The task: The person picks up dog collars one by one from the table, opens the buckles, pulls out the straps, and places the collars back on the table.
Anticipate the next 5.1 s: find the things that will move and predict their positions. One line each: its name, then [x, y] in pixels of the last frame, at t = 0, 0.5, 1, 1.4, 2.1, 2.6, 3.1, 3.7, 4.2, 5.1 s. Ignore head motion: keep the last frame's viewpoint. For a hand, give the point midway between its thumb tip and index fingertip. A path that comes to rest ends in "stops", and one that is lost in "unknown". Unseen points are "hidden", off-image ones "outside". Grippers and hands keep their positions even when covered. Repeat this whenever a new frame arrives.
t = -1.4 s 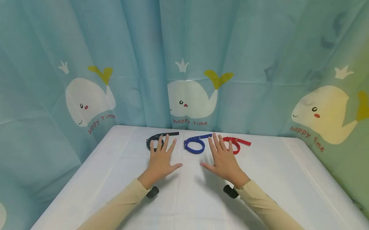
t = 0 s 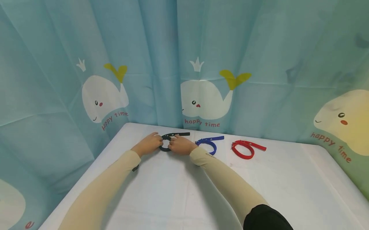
black dog collar: [167, 141] [172, 138] [191, 143] [206, 151] [214, 159] [210, 158] [215, 161] [213, 161] [212, 155] [213, 159]
left hand: [159, 147] [164, 146] [183, 152] [201, 153] [209, 157] [206, 159] [215, 162] [210, 160] stops
right hand: [172, 147] [178, 147] [198, 152] [211, 158] [218, 159] [221, 159] [218, 161] [221, 162] [218, 158] [215, 159]

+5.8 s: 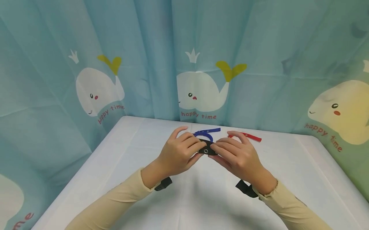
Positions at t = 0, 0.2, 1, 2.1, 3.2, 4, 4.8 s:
black dog collar: [206, 149] [205, 148] [205, 149] [206, 151] [206, 150] [205, 163] [208, 155]
left hand: [204, 149] [203, 148] [203, 148] [203, 148] [200, 150] [200, 160] [205, 156]
right hand: [210, 151] [207, 151] [208, 152] [207, 151] [211, 155] [217, 158] [215, 156]

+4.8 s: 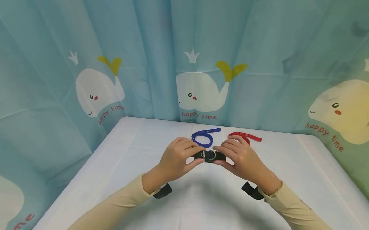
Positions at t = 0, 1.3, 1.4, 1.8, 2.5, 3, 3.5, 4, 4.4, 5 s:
left hand: [205, 157] [197, 152] [198, 151] [198, 155] [200, 156] [197, 152] [203, 153] [203, 157] stops
right hand: [215, 157] [211, 155] [211, 156] [209, 158] [210, 156] [207, 154] [211, 152] [206, 157] [211, 157] [210, 158]

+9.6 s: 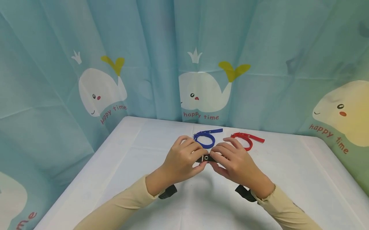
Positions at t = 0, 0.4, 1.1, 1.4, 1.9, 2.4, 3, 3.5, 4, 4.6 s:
black dog collar: [205, 158] [207, 158] [207, 161] [208, 162] [207, 161] [202, 167] [193, 174] [192, 172] [178, 165] [154, 144]
left hand: [206, 158] [206, 157] [206, 158] [206, 159] [205, 158] [203, 156] [202, 157] [203, 157] [190, 155] [159, 145]
right hand: [211, 159] [212, 159] [211, 160] [210, 161] [212, 160] [212, 159] [206, 158] [214, 157] [200, 157] [196, 152]

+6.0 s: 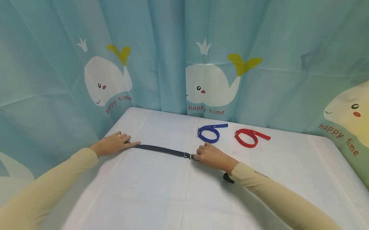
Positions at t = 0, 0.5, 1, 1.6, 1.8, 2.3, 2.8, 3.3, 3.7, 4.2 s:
blue dog collar: [209, 133] [209, 133] [209, 133] [209, 133] [209, 133] [211, 133] [212, 132] [216, 130] stops
left hand: [129, 144] [128, 144] [138, 140] [190, 134] [197, 133] [201, 135] [202, 135] [204, 135] [206, 134] [211, 131]
right hand: [197, 160] [205, 163] [207, 162] [211, 141] [214, 139] [219, 140] [221, 140] [218, 142] [223, 140] [221, 138]

